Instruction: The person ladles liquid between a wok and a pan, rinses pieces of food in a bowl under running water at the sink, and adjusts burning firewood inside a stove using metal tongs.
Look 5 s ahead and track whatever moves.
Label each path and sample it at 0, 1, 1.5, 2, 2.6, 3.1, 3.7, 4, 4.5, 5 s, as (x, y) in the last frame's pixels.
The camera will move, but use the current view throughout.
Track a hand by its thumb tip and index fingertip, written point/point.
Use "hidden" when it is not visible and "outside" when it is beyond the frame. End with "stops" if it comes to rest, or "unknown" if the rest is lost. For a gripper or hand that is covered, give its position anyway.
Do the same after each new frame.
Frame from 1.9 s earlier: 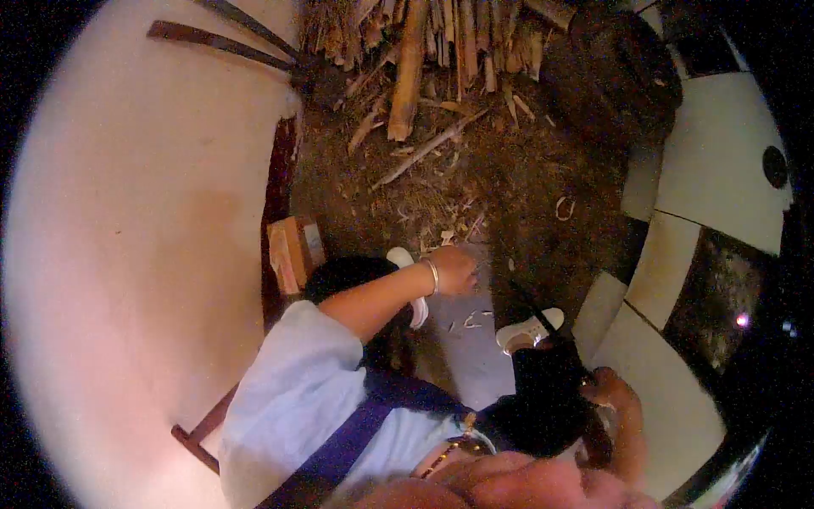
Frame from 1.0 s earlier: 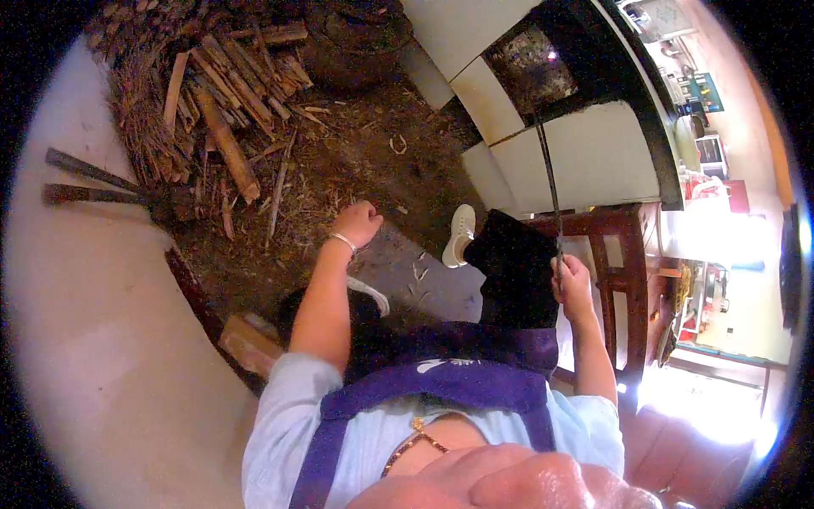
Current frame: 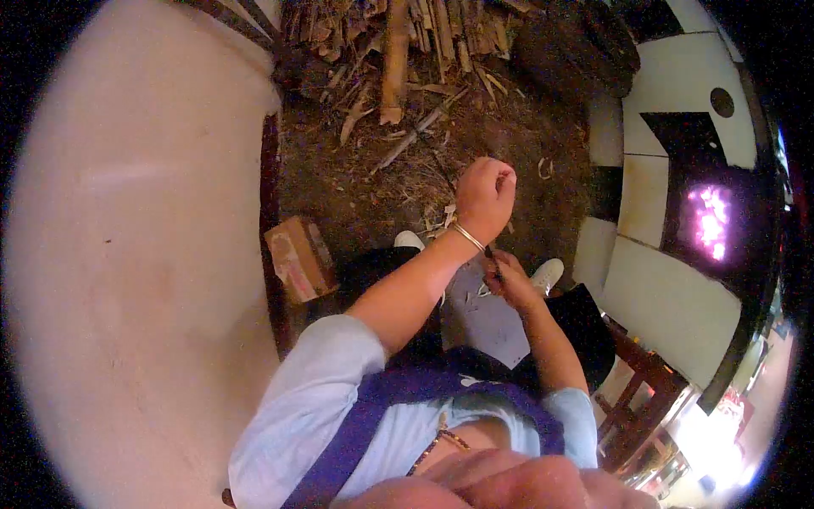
long black metal fire tongs: (454, 192) (636, 321) (683, 267) (523, 219) (482, 90) (488, 139) (521, 244) (541, 332) (560, 438) (589, 427)
thin grey wooden stick: (422, 127) (656, 219) hidden hidden hidden hidden hidden hidden hidden hidden
flat split bamboo strip: hidden hidden hidden (444, 6) (444, 6) (430, 26) (509, 100) (568, 248) (615, 426) (644, 437)
round bamboo stick: hidden hidden hidden hidden hidden hidden hidden hidden (661, 291) (698, 299)
left hand: (510, 177)/(506, 175) (493, 165)/(489, 164) (495, 162)/(492, 162) (502, 163)/(498, 164) (475, 137)/(472, 142) (470, 138)/(468, 139) (411, 121)/(406, 120) (439, 129)/(436, 130) (457, 166)/(456, 166) (467, 149)/(463, 154)
right hand: (489, 258)/(488, 263) (587, 391)/(580, 389) (665, 280)/(656, 282) (533, 276)/(532, 279) (490, 138)/(510, 135) (502, 183)/(506, 176) (533, 351)/(534, 341) (525, 455)/(526, 440) outside/(487, 502) (519, 479)/(527, 460)

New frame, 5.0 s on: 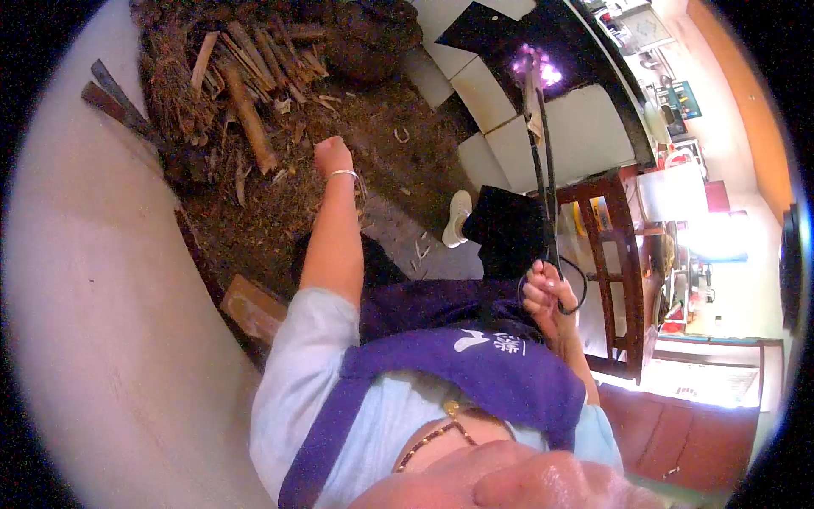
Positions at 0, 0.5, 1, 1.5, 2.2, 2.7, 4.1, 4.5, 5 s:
long black metal fire tongs: (544, 197) (499, 114) (510, 107) (526, 117) (527, 112) (523, 117) (519, 108) (521, 83) (499, 140)
flat split bamboo strip: (534, 112) (507, 79) (483, 73) (434, 93) stops
round bamboo stick: (530, 83) (518, 77) (509, 74) (509, 74) (509, 74) (509, 74) (513, 73) hidden hidden
left hand: (335, 139)/(335, 145) (325, 138)/(327, 143) (333, 128)/(335, 129) (344, 132)/(346, 134) (342, 134)/(343, 136) (350, 135)/(350, 136) (345, 134)/(346, 136) (346, 132)/(347, 135) (359, 131)/(359, 132)
right hand: (549, 281)/(539, 267) (474, 158)/(479, 163) (491, 138)/(494, 146) (521, 146)/(527, 153) (523, 131)/(528, 136) (523, 150)/(518, 146) (509, 118)/(507, 123) (528, 77)/(523, 89) (502, 183)/(506, 189)

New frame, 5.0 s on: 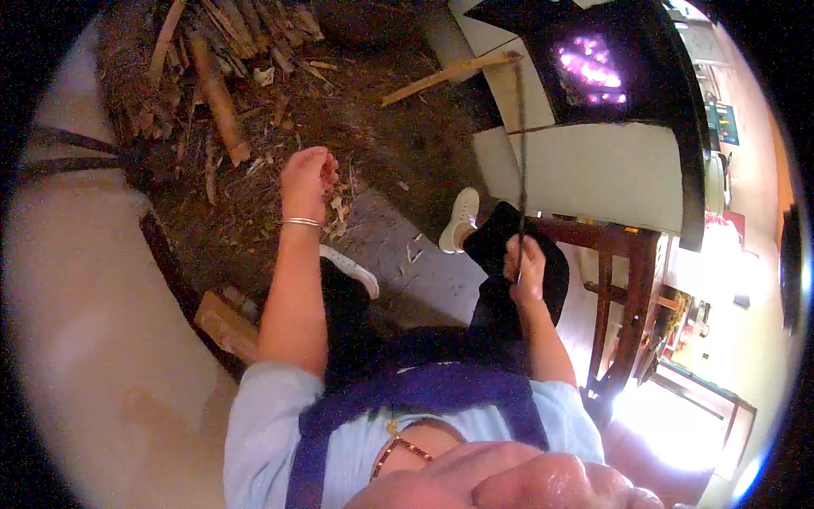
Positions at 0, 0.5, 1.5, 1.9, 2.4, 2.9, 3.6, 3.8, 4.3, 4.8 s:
long black metal fire tongs: (523, 172) (454, 141) (599, 139) (578, 95) (523, 174) (317, 144) (312, 175) (385, 211) (294, 137) (384, 212)
flat split bamboo strip: (450, 74) (450, 74) (555, 53) hidden hidden hidden hidden hidden hidden hidden
left hand: (323, 150)/(325, 150) (317, 145)/(320, 144) (322, 146)/(324, 146) (315, 147)/(317, 147) (333, 157)/(335, 158) (344, 159)/(341, 161) (343, 161)/(340, 164) (354, 162)/(351, 164) (326, 155)/(326, 157) (344, 159)/(343, 162)
right hand: (512, 233)/(515, 241) (460, 200)/(462, 196) (587, 199)/(586, 201) (587, 99)/(584, 104) (515, 238)/(517, 247) (371, 200)/(376, 193) (397, 233)/(402, 223) (399, 230)/(408, 221) (326, 169)/(330, 161) (398, 238)/(412, 222)

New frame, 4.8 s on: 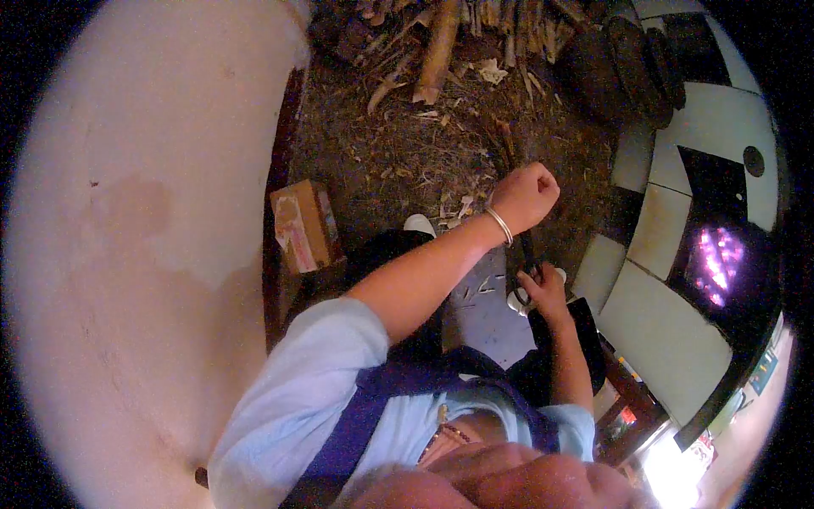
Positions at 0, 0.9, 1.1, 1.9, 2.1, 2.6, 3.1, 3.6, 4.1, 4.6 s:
long black metal fire tongs: (524, 244) (499, 197) (509, 272) (522, 241) (543, 243) (519, 222) (517, 234) (525, 227) (546, 259) (605, 313)
bunch of dry twigs and straw: hidden hidden (509, 154) (509, 154) (509, 154) (509, 154) (509, 154) (511, 171) (560, 185) (652, 246)
left hand: (552, 188)/(547, 189) (561, 220)/(553, 217) (568, 226)/(560, 225) (484, 93)/(485, 100) (485, 94)/(482, 97) (484, 98)/(481, 101) (491, 103)/(488, 106) (494, 104)/(491, 106) (504, 108)/(503, 112) (498, 115)/(497, 120)
right hand: (520, 274)/(535, 269) (518, 302)/(521, 298) (513, 315)/(514, 310) (555, 311)/(539, 313) (556, 291)/(549, 296) (535, 288)/(536, 289) (540, 295)/(555, 284) (546, 305)/(556, 286) (538, 338)/(536, 333) (567, 404)/(560, 396)

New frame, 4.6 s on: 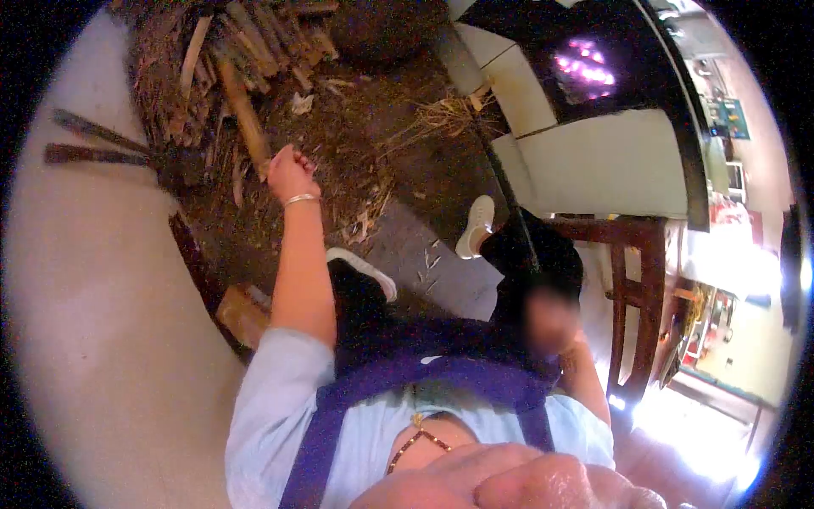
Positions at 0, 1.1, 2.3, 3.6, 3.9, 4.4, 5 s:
long black metal fire tongs: (509, 197) (549, 146) (419, 233) (398, 232) (432, 252) (385, 232) (395, 249)
right hand: (547, 294)/(536, 294) (525, 181)/(527, 191) (460, 273)/(455, 287) (426, 286)/(431, 283) (452, 289)/(449, 297) (399, 273)/(407, 280) (414, 306)/(426, 294)

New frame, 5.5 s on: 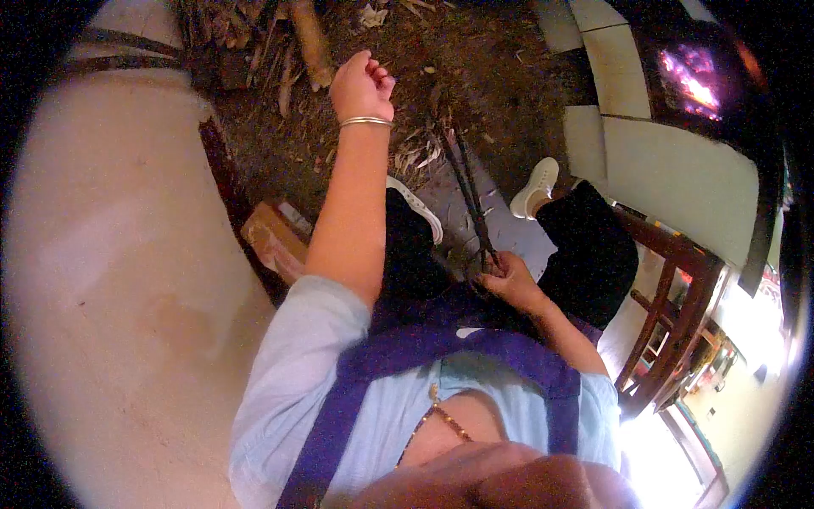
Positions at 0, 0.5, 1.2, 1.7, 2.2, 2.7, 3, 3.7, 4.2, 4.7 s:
long black metal fire tongs: (471, 204) (597, 239) (617, 162) (501, 188) (465, 47) (430, 104) (404, 83) (424, 127) (444, 171) (488, 227)
clump of wood chips: (439, 137) (644, 112) hidden hidden hidden hidden hidden hidden hidden hidden
left hand: (365, 53)/(363, 59) (369, 56)/(372, 64) (370, 57)/(373, 63) (354, 60)/(357, 64) (474, 102)/(465, 103) (478, 103)/(471, 105) (469, 91)/(463, 92) (476, 94)/(471, 97) (360, 44)/(361, 45) (376, 42)/(374, 45)
right hand: (480, 280)/(485, 261) (581, 329)/(576, 305) (594, 220)/(589, 221) (523, 235)/(515, 246) (462, 88)/(466, 85) (476, 186)/(487, 180) (443, 137)/(443, 117) (492, 217)/(501, 200) (495, 187)/(478, 205) (526, 286)/(531, 283)

